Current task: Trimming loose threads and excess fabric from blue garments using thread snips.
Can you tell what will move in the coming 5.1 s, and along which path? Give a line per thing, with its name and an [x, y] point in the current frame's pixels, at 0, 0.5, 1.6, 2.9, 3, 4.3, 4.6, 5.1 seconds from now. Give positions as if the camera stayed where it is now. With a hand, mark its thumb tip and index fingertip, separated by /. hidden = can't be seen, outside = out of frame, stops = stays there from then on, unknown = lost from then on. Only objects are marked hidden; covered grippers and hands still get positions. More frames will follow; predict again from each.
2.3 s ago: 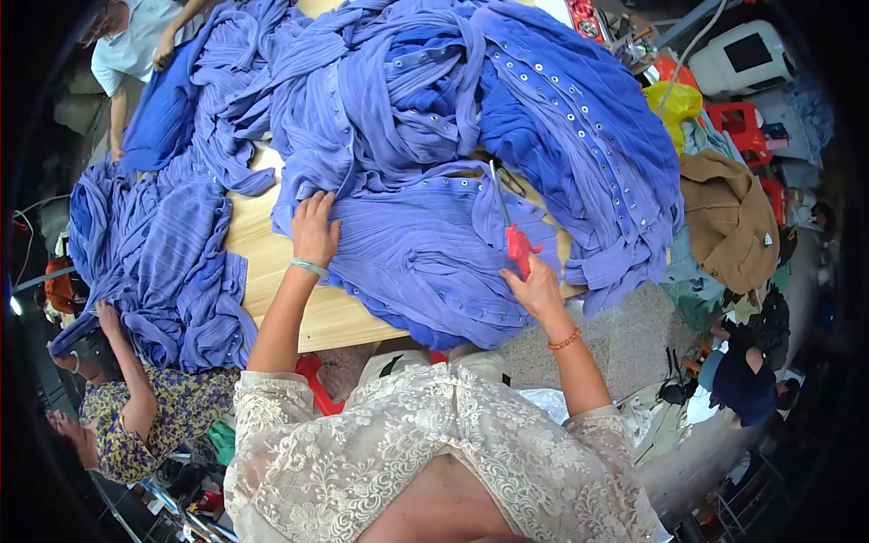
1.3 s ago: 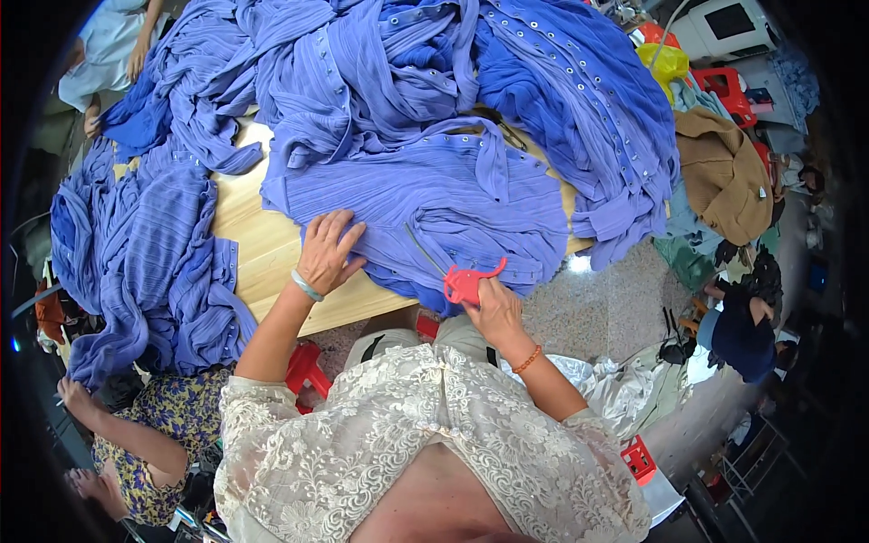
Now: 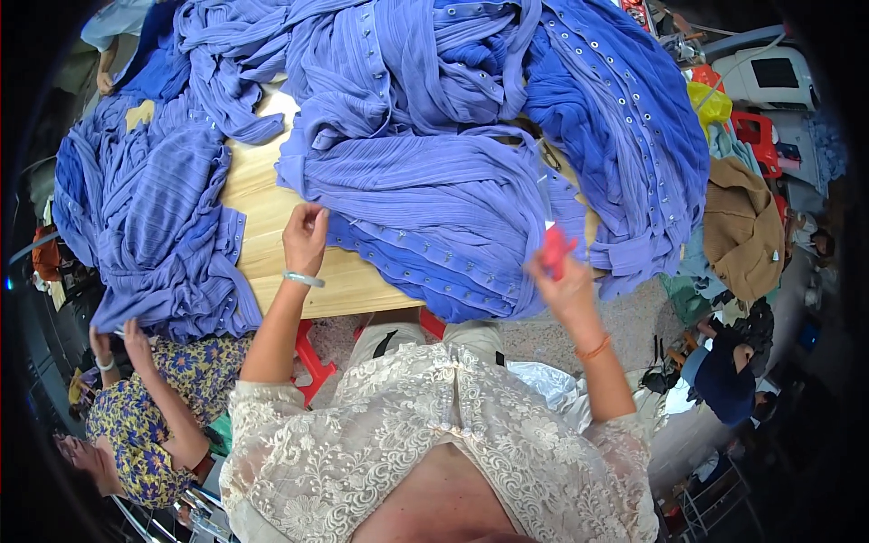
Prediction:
red air blow gun: [554, 248] [543, 288] [542, 337] [665, 328] [688, 337] [460, 279] [411, 242] [519, 283]
blue ribbed snap-button garment: [434, 197] [435, 200] [441, 204] [440, 210] [453, 211] [443, 180] [450, 175] [449, 193]
left hand: [326, 212]/[321, 209] [342, 199]/[338, 205] [331, 205]/[331, 214] [239, 170]/[261, 171] [231, 155]/[252, 151] [389, 219]/[370, 189] [391, 221]/[372, 195] [413, 194]/[397, 151]
right hand: [527, 267]/[545, 258] [528, 297]/[529, 284] [529, 345]/[528, 335] [631, 323]/[635, 309] [651, 321]/[659, 307] [463, 298]/[473, 282] [418, 264]/[434, 249] [514, 297]/[520, 287]

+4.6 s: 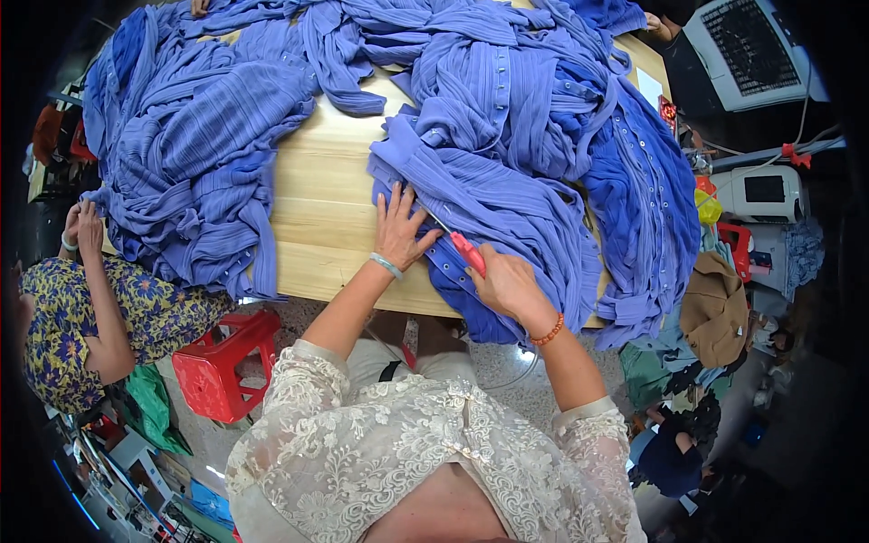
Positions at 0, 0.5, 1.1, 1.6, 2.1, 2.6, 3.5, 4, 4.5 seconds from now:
red air blow gun: [467, 251] [550, 309] [560, 360] [571, 388] [598, 385] [599, 380] [590, 386] [607, 314] [556, 244]
blue ribbed snap-button garment: [496, 210] [496, 222] [488, 224] [494, 231] [506, 235] [518, 236] [504, 230] [494, 231] [489, 227]
left hand: [437, 233]/[427, 205] [474, 213]/[481, 170] [494, 267]/[496, 244] [503, 337]/[520, 308] [539, 327]/[542, 320] [534, 337]/[559, 324] [530, 329]/[553, 317] [501, 316]/[497, 304] [503, 312]/[506, 306]
right hand: [470, 272]/[485, 262] [540, 320]/[547, 313] [551, 375]/[560, 369] [567, 401]/[573, 395] [583, 393]/[586, 384] [584, 389]/[586, 382] [581, 395]/[584, 393] [593, 323]/[601, 314] [541, 261]/[565, 227]

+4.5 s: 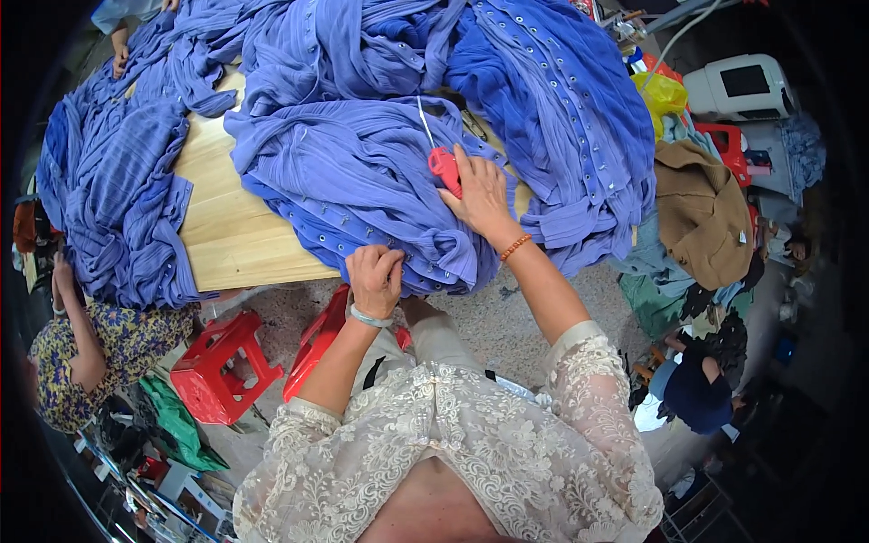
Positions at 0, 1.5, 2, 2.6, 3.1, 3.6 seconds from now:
black thread snips: [472, 125] [443, 193] [400, 259] [412, 241] [428, 268] [481, 260]
left hand: [398, 259]/[397, 251] [380, 248]/[376, 250] [377, 252]/[376, 254] [398, 290]/[392, 291] [316, 373]/[310, 376] [312, 295]/[306, 290]
right hand: [444, 191]/[461, 145] [450, 205]/[442, 198] [408, 269]/[416, 252] [414, 251]/[425, 237] [433, 275]/[441, 257] [470, 268]/[480, 254]

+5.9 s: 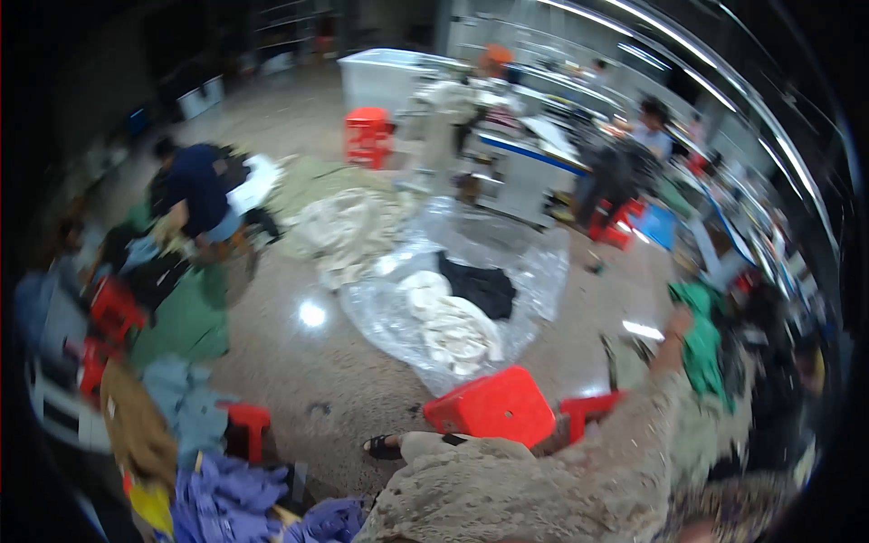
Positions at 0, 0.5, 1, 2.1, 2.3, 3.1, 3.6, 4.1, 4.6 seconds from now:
blue ribbed snap-button garment: [326, 524] outside outside outside outside outside outside outside outside
black thread snips: hidden hidden [288, 468] [298, 519] [298, 515] hidden hidden [318, 499] [308, 492]
left hand: [344, 511]/[329, 503] outside outside outside/[347, 542] [343, 537]/[335, 531] [351, 514]/[348, 516] [358, 519]/[352, 520] [351, 515]/[344, 514] [345, 523]/[340, 520]
right hand: [671, 303]/[670, 306] [401, 400]/[409, 396] [296, 481]/[302, 480] [313, 526]/[317, 527] [311, 522]/[315, 524] [343, 522]/[344, 527] [331, 520]/[331, 517] [328, 502]/[328, 490] [323, 497]/[326, 491]

